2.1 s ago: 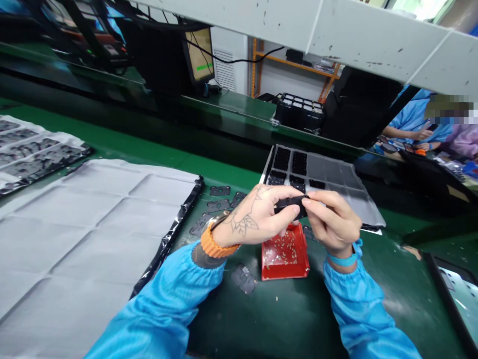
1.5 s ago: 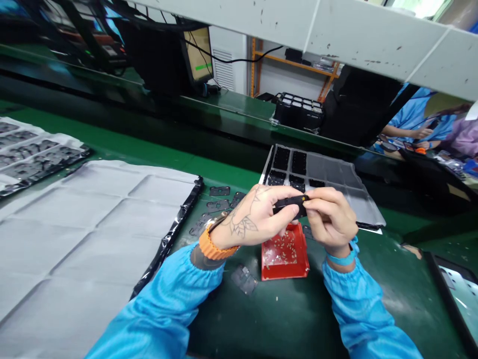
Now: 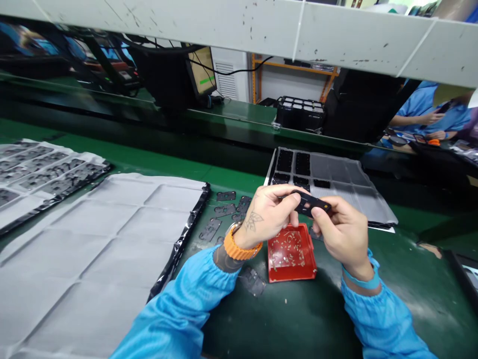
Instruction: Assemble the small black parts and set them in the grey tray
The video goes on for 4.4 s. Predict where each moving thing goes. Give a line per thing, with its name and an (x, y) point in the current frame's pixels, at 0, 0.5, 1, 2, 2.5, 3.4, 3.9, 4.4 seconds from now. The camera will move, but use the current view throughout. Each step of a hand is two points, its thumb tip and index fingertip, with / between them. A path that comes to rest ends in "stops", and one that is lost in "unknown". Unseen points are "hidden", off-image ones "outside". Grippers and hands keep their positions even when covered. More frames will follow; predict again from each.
small black plastic plate: (311, 203) (311, 202) (316, 200) (310, 204) (309, 203) (307, 194) (306, 197) (308, 207)
left hand: (304, 196)/(310, 199) (302, 200)/(308, 196) (314, 204)/(310, 205) (303, 197)/(303, 200) (308, 200)/(305, 197) (315, 201)/(311, 178) (313, 206)/(314, 183) (314, 212)/(318, 196)
right hand: (312, 209)/(312, 209) (311, 208)/(310, 212) (322, 206)/(316, 199) (319, 200)/(311, 199) (317, 199)/(311, 198) (315, 202)/(308, 200) (317, 201)/(310, 204) (314, 218)/(320, 227)

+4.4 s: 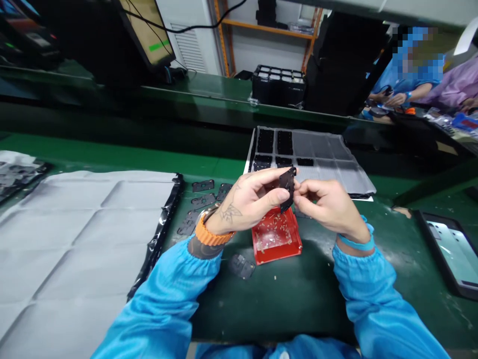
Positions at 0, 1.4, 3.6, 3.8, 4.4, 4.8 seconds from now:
left hand: (292, 193)/(297, 175) (304, 205)/(302, 195) unknown
right hand: (294, 199)/(301, 207) (301, 185)/(295, 186) (298, 159)/(299, 156) (296, 161)/(297, 158) (299, 163)/(301, 161) (307, 199)/(307, 194)

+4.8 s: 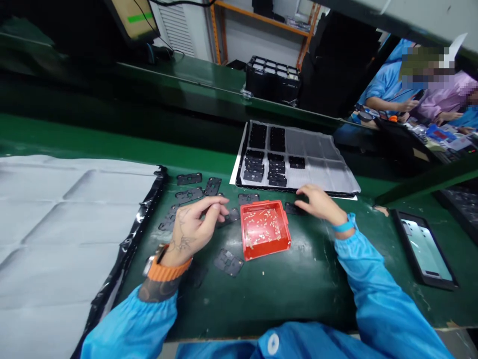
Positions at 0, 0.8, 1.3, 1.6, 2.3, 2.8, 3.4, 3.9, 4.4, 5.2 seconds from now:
small black plastic plate: (294, 208) (296, 195) (272, 189) (261, 195) (263, 201) (265, 201) (263, 203) (261, 200) (255, 201) (254, 201)
left hand: (221, 202)/(229, 202) (274, 194)/(276, 185) (279, 189)/(278, 189) (279, 192)/(287, 189) (279, 197)/(289, 195) (281, 196)/(290, 194) (280, 197)/(288, 194) (276, 193)/(286, 191) (275, 196)/(284, 193) (268, 199)/(281, 188)
right hand: (297, 195)/(296, 191) (295, 198)/(295, 192) (294, 187)/(291, 185) (292, 192)/(280, 189) (291, 199)/(283, 196) (291, 199)/(283, 198) (291, 199)/(282, 196) (292, 198)/(286, 199) (287, 194)/(280, 194) (273, 204)/(260, 203)

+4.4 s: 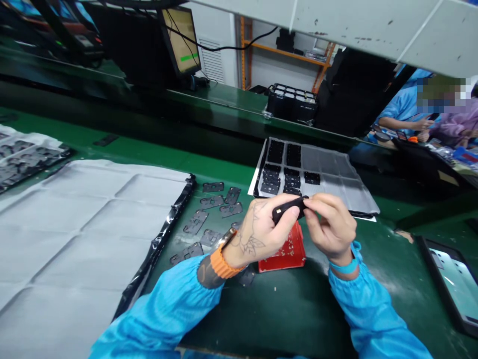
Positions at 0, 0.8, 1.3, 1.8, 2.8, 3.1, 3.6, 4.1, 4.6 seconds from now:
small black plastic plate: (290, 209) (289, 210) (289, 210) (290, 211) (294, 208) (314, 202) (299, 202) stops
left hand: (297, 209)/(305, 206) (289, 211)/(300, 202) (285, 217)/(301, 204) (293, 213)/(304, 207) (302, 213)/(301, 205) (278, 222)/(290, 207) (298, 207)/(302, 194) (296, 203)/(299, 196) (294, 199)/(297, 199)
right hand: (307, 208)/(302, 207) (294, 216)/(284, 214) (292, 220)/(280, 217) (295, 224)/(286, 223) (305, 214)/(307, 199) (320, 204)/(319, 204) (310, 203)/(304, 198) (307, 200)/(301, 195) (307, 200)/(299, 197)

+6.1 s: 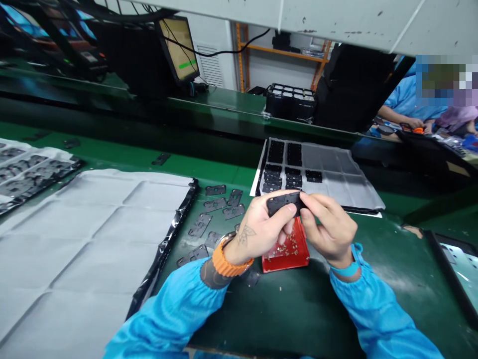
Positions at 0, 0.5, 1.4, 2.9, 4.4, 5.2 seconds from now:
small black plastic plate: (285, 204) (288, 211) (290, 203) (294, 212) (317, 182) (316, 180)
left hand: (300, 205)/(304, 196) (295, 214)/(288, 221) (290, 207)/(276, 219) (293, 218)/(287, 225) (231, 174)/(231, 172) (224, 188)/(221, 185)
right hand: (305, 210)/(295, 199) (306, 210)/(301, 207) (297, 222)/(305, 228) (302, 210)/(301, 217) (319, 176)/(315, 177) (314, 176)/(315, 177)

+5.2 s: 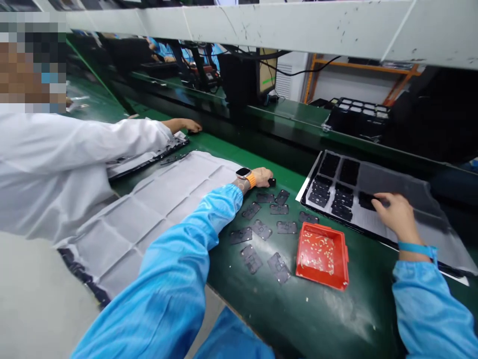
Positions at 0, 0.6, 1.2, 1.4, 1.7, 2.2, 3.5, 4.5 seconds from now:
small black plastic plate: (270, 182) (349, 205) (339, 206) (341, 207) (341, 207) (333, 198) (338, 205) (363, 217)
left hand: (275, 187)/(274, 184) (346, 213)/(349, 209) (341, 218)/(351, 218) (342, 219)/(352, 218) (343, 221)/(351, 217) (333, 205)/(338, 203) (337, 214)/(343, 209) (343, 217)/(351, 212)
right hand: (370, 200)/(371, 201) (354, 212)/(346, 208) (349, 216)/(342, 213) (351, 218)/(344, 215) (352, 219)/(346, 218) (347, 224)/(350, 229) (356, 232)/(360, 238) (360, 215)/(351, 216)

